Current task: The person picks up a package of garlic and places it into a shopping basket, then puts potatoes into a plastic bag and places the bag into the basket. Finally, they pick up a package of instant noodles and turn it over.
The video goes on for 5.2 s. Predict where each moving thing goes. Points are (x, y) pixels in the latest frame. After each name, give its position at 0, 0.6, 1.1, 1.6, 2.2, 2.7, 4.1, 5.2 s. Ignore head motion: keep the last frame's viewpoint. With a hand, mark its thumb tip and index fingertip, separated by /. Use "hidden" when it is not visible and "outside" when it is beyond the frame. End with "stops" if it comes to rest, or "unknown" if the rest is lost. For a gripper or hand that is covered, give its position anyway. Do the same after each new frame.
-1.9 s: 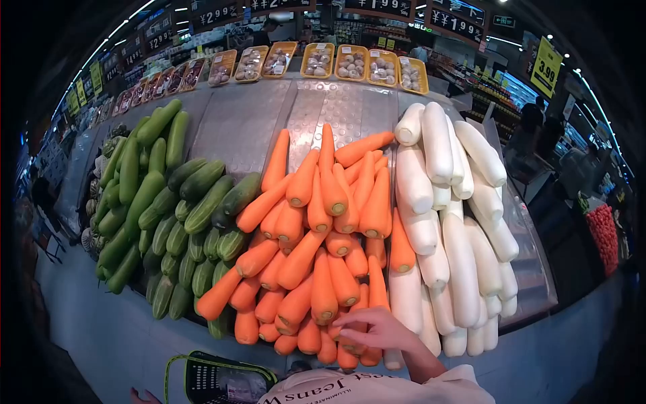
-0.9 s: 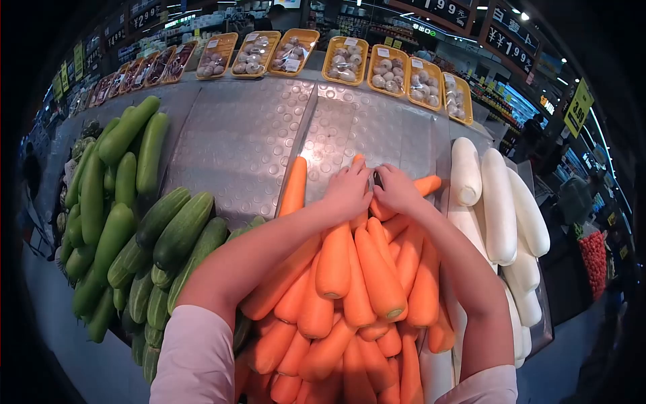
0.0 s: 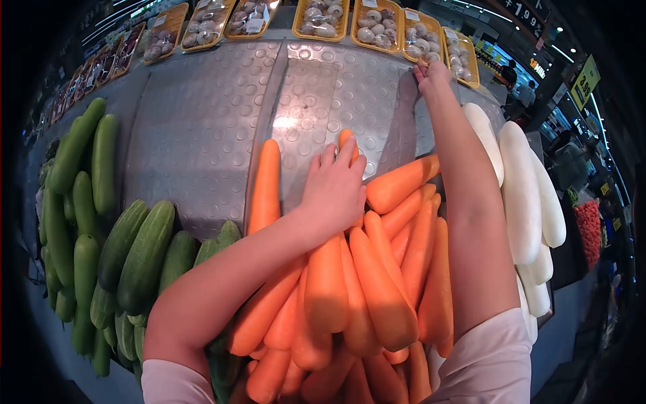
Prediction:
yellow tray of wrapped garlic: (423, 38) (423, 38) (418, 36) (416, 43) (435, 79) outside outside outside
left hand: (359, 186)/(360, 157) (360, 187)/(361, 157) (359, 187)/(360, 157) (360, 189)/(360, 161) (355, 104)/(349, 97) outside outside outside
right hand: (430, 60)/(431, 59) (422, 59)/(438, 57) (421, 51)/(438, 49) (423, 58)/(426, 60) (485, 160)/(477, 134) outside outside outside

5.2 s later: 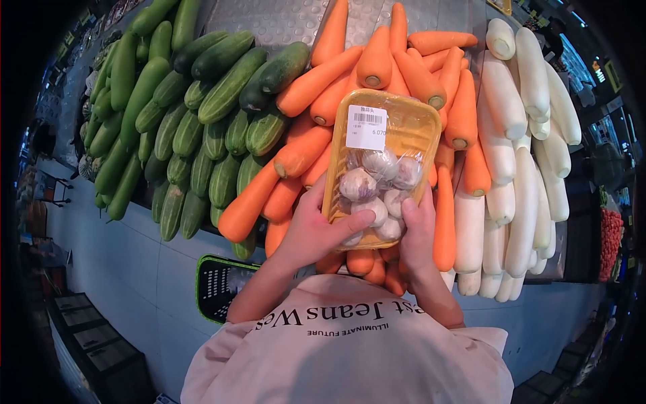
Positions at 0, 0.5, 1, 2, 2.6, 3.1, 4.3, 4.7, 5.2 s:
yellow tray of wrapped garlic: (382, 169) (380, 170) (356, 172) (271, 368) (264, 354) (262, 315) (246, 304) stops
black shopping basket with green handle: (228, 289) (228, 289) (228, 289) (228, 289) (228, 289) (228, 289) (236, 298) (232, 307) (209, 355)
left hand: (373, 216)/(363, 171) (374, 223)/(360, 173) (343, 198)/(344, 170) (269, 380)/(268, 372) (260, 367)/(259, 362) (259, 323)/(260, 321) (249, 329)/(246, 332) (253, 335)/(248, 337) (259, 390)/(259, 389)
right hand: (409, 198)/(403, 166) (407, 199)/(401, 171) (393, 215)/(393, 172) outside (265, 356)/(268, 343) (261, 315)/(263, 311) (241, 272)/(239, 264) (235, 281)/(234, 276) (237, 334)/(240, 335)

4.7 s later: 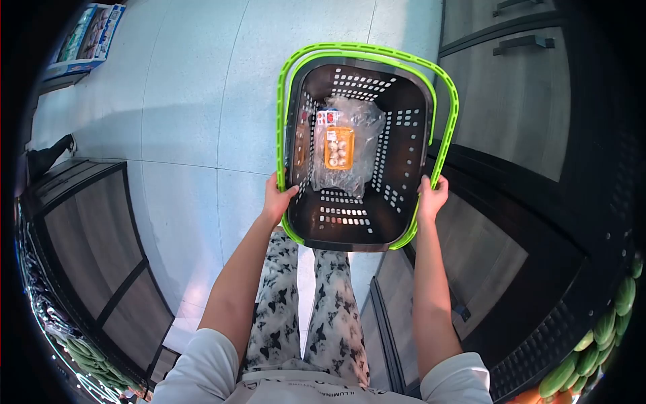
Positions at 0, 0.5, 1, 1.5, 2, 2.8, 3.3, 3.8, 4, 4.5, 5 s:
black shopping basket with green handle: (356, 151) (338, 229) (360, 329) (457, 39) hidden hidden hidden hidden hidden hidden hidden
left hand: (295, 187)/(285, 173) (238, 339)/(236, 329) outside outside (300, 240)/(243, 195) unknown
right hand: (423, 176)/(430, 177) (459, 367)/(459, 373) (435, 391)/(428, 390) (502, 330)/(512, 324) unknown

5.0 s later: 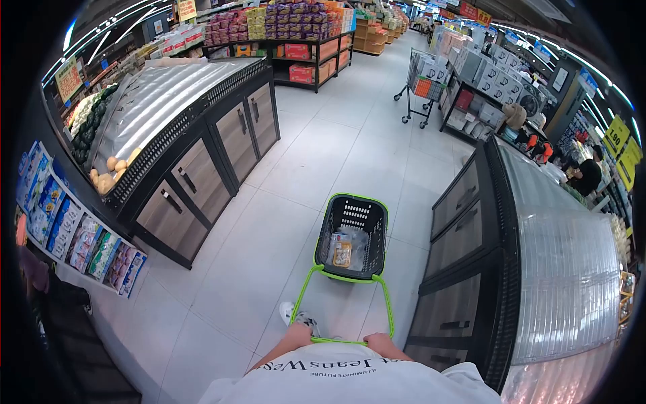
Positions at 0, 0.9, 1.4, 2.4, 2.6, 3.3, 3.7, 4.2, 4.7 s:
black shopping basket with green handle: (352, 238) (351, 172) (361, 153) (377, 128) (376, 118) (373, 100) (366, 94) (351, 90) (333, 81)
left hand: (313, 345)/(308, 338) (295, 245)/(291, 241) (316, 217)/(312, 215) (356, 180)/(354, 181) (359, 166)/(357, 168) (364, 135)/(360, 137) (379, 127)/(375, 130) (383, 121)/(377, 125) (363, 105)/(358, 109)
right hand: (362, 348)/(366, 344) (337, 260)/(337, 259) (357, 227)/(358, 226) (390, 187)/(393, 190) (390, 167)/(395, 170) (391, 136)/(392, 136) (400, 123)/(403, 123) (397, 114)/(399, 114) (376, 98)/(378, 99)

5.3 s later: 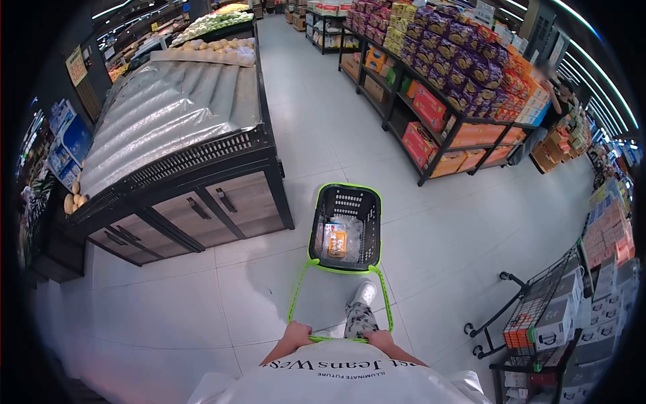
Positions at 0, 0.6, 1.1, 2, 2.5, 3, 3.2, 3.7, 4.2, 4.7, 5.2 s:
black shopping basket with green handle: (346, 228) (357, 159) (354, 130) (345, 89) (341, 78) (329, 73) (323, 66) (312, 61) (306, 54) (301, 51) (292, 45)
left hand: (316, 344)/(308, 336) (344, 252)/(337, 250) (354, 203)/(348, 203) (344, 132)/(339, 135) (350, 112)/(348, 114) (340, 100)/(339, 103) (332, 88)/(331, 91) (319, 78)/(318, 80) (312, 72)/(311, 74) (309, 63)/(308, 65) (292, 56)/(292, 57)
right hand: (363, 345)/(364, 339) (387, 250)/(388, 249) (389, 206)/(391, 207) (369, 123)/(372, 129) (371, 104)/(373, 109) (363, 97)/(362, 97) (351, 87)/(352, 89) (339, 81)/(339, 83) (331, 68)/(331, 70) (325, 63)/(328, 65) (309, 56)/(311, 58)

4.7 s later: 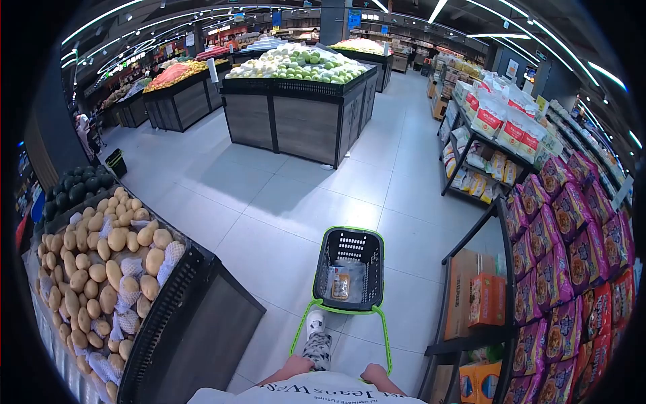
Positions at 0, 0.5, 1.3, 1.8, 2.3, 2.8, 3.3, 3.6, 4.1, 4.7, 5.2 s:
black shopping basket with green handle: (349, 271) (352, 215) (372, 167) (378, 150) (377, 131) (384, 124) (397, 122) (399, 119) (399, 107) (400, 101) (402, 100)
left hand: (311, 372)/(312, 367) (306, 293)/(307, 292) (330, 222)/(329, 223) (349, 189)/(347, 191) (348, 155)/(346, 157) (361, 150)/(358, 152) (391, 148)/(391, 150) (398, 140)/(397, 142) (398, 124)/(397, 125) (400, 113)/(398, 115) (418, 114)/(417, 117)
right hand: (363, 376)/(368, 374) (356, 305)/(362, 306) (370, 224)/(375, 228) (381, 201)/(384, 205) (373, 168)/(379, 174) (384, 150)/(387, 158) (409, 150)/(413, 157) (414, 148)/(417, 154) (413, 123)/(415, 130) (416, 109)/(415, 111) (426, 107)/(423, 106)

